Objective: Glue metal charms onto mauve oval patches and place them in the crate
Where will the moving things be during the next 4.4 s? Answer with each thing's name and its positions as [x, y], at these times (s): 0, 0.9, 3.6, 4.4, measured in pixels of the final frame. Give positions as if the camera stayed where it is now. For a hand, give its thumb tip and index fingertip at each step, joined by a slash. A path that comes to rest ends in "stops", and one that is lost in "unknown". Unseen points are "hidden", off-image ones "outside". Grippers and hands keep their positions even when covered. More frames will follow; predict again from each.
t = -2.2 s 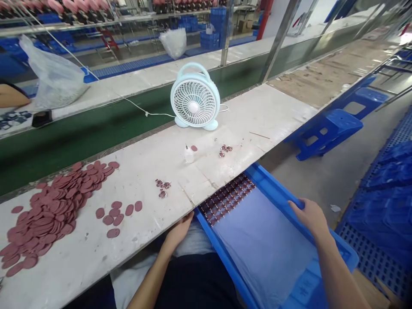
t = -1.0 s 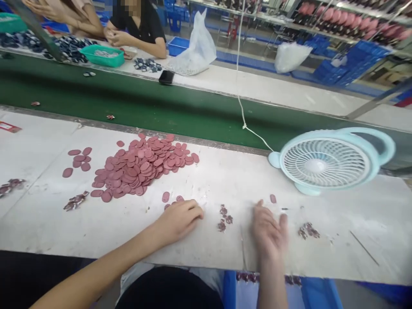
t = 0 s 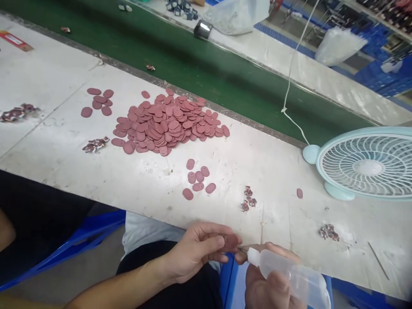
translucent glue bottle: [291, 277] [288, 278] [294, 213] [294, 213]
mauve oval patch: [230, 243] [228, 241] [206, 227] [210, 232]
left hand: [227, 240]/[232, 233] [223, 240]/[229, 233] [201, 228]/[207, 219] [207, 234]/[207, 240]
right hand: [280, 263]/[272, 249] [270, 262]/[265, 245] [220, 237]/[221, 234] [214, 236]/[213, 235]

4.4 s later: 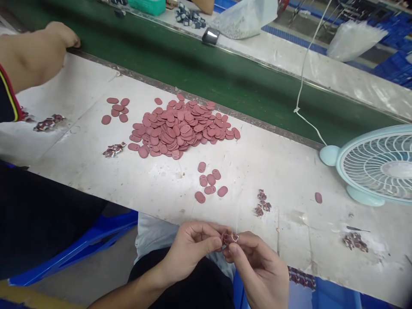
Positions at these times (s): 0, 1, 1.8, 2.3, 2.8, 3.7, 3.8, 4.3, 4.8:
translucent glue bottle: [315, 221] [315, 221] [315, 221] [315, 221] [315, 221] [318, 282] [318, 283] [340, 307] [319, 297]
mauve oval patch: [226, 238] [237, 249] [260, 285] [245, 270] [285, 279] hidden hidden hidden hidden
mauve oval patch: [200, 197] [200, 197] hidden hidden [231, 251] [254, 264] [253, 264] [256, 261] [252, 259]
metal charm: [232, 238] [243, 246] [260, 284] [245, 269] [285, 279] hidden hidden hidden hidden
left hand: [223, 239]/[223, 245] [227, 252]/[230, 251] unknown
right hand: [231, 242]/[229, 241] [245, 251]/[242, 248] [266, 288]/[259, 285] [249, 274]/[242, 267] [332, 307]/[312, 304] [341, 292]/[310, 263] [332, 289]/[305, 262] [333, 299]/[311, 268] [299, 275]/[297, 263]

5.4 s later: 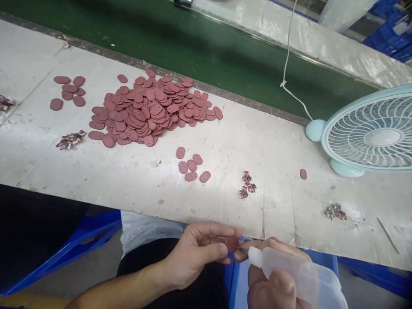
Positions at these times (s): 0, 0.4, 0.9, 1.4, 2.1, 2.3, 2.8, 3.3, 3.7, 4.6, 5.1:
translucent glue bottle: [297, 275] [301, 277] [288, 212] [294, 206] stops
mauve oval patch: [231, 244] [232, 245] [229, 243] [216, 229] [217, 227] [224, 235] [229, 236] [232, 235] [233, 231] [265, 263] [244, 250]
mauve oval patch: [205, 177] [205, 177] [205, 177] [205, 177] [205, 177] [205, 177] [205, 177] [205, 177] [205, 177] [214, 199] [221, 219]
metal charm: [243, 192] [243, 192] [243, 192] [244, 192] [247, 232] [232, 237] [232, 235] [234, 233] [235, 229] [264, 263] [244, 250]
left hand: [230, 249]/[235, 233] [230, 250]/[235, 234] [228, 248]/[231, 233] [212, 230]/[216, 220] [214, 236]/[215, 222] [219, 244]/[217, 231] [225, 244]/[221, 247] [225, 241]/[223, 246] [226, 238]/[226, 242] [211, 191]/[226, 188] [225, 223]/[235, 217]
right hand: [283, 262]/[276, 245] [289, 272]/[279, 247] [306, 214]/[299, 202] [251, 198]/[249, 192] [243, 234]/[244, 229] [235, 246]/[235, 243] [234, 242]/[234, 239] [236, 242]/[236, 239] [237, 239]/[238, 235] [268, 269]/[264, 265] [245, 254]/[242, 249]

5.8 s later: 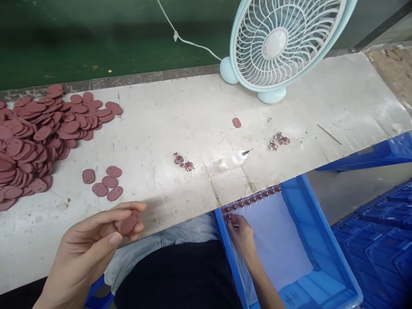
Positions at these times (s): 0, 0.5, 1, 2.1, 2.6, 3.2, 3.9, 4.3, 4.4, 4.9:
translucent glue bottle: [232, 160] [232, 160] [236, 163] [219, 234] [208, 235] [211, 238] [202, 244] [225, 165] [220, 169] [181, 249]
mauve oval patch: [129, 224] [133, 233] [154, 237] [149, 240] [143, 245] [142, 246] [143, 247] [132, 244] [125, 242] [111, 257]
left hand: [124, 226]/[127, 214] [129, 234]/[133, 221] [150, 242]/[158, 225] [148, 247]/[152, 224] [147, 252]/[150, 230] [146, 255]/[148, 232] [144, 255]/[146, 232] [128, 251]/[136, 229] [120, 249]/[129, 230] [108, 266]/[115, 245]
right hand: [230, 220]/[228, 216] [260, 213]/[250, 221] [242, 155]/[222, 156] [185, 246]/[183, 220] [164, 243]/[172, 223] [175, 247]/[174, 223] [167, 257]/[164, 232] [226, 164]/[214, 158] [220, 165]/[207, 162] [139, 274]/[134, 243]

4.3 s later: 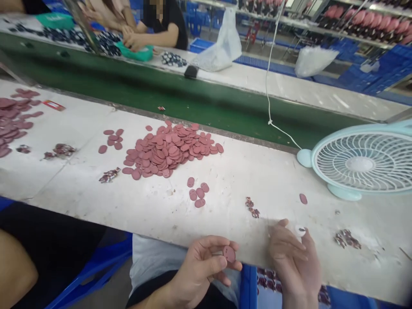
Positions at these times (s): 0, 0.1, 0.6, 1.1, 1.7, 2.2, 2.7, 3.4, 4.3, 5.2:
translucent glue bottle: [294, 232] [290, 233] [283, 285] [282, 286] [287, 228] hidden hidden [289, 225] stops
mauve oval patch: [229, 254] [224, 249] [223, 255] [223, 256] [214, 246] [192, 225] [176, 219] [210, 241] [215, 243] outside
metal charm: [161, 108] [161, 108] [161, 108] [161, 108] [161, 108] [161, 108] [197, 108] [215, 236] [220, 239] outside
left hand: [227, 259]/[228, 244] [222, 253]/[224, 241] [219, 260]/[221, 247] [221, 262]/[221, 248] [212, 249]/[212, 238] [188, 228]/[192, 219] [171, 220]/[176, 213] [207, 246]/[205, 234] [213, 252]/[211, 252] unknown
right hand: [305, 235]/[291, 222] [301, 233]/[286, 223] [267, 283]/[259, 257] [263, 283]/[258, 258] [295, 228]/[288, 222] [209, 130]/[210, 138] [199, 111]/[203, 111] [213, 239]/[210, 241] [219, 245]/[217, 244] outside

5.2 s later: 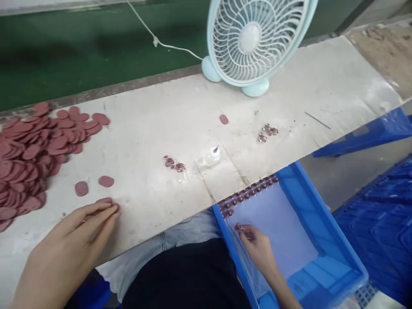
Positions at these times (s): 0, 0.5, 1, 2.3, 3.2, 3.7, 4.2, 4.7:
translucent glue bottle: [210, 157] [210, 157] [210, 157] hidden [181, 261] [187, 203] [192, 166] [192, 166]
mauve oval patch: [238, 227] [228, 222] [230, 223] hidden hidden hidden hidden hidden
mauve oval patch: hidden hidden hidden [164, 238] [164, 240] [154, 237] [146, 238] [154, 247]
metal charm: [238, 227] [228, 222] [230, 223] hidden hidden hidden hidden hidden
metal charm: [180, 167] [180, 167] [180, 167] [180, 167] [180, 167] [180, 167] [183, 183] [167, 238]
right hand: [241, 229]/[239, 228] [231, 226]/[225, 224] [247, 215]/[237, 218] unknown

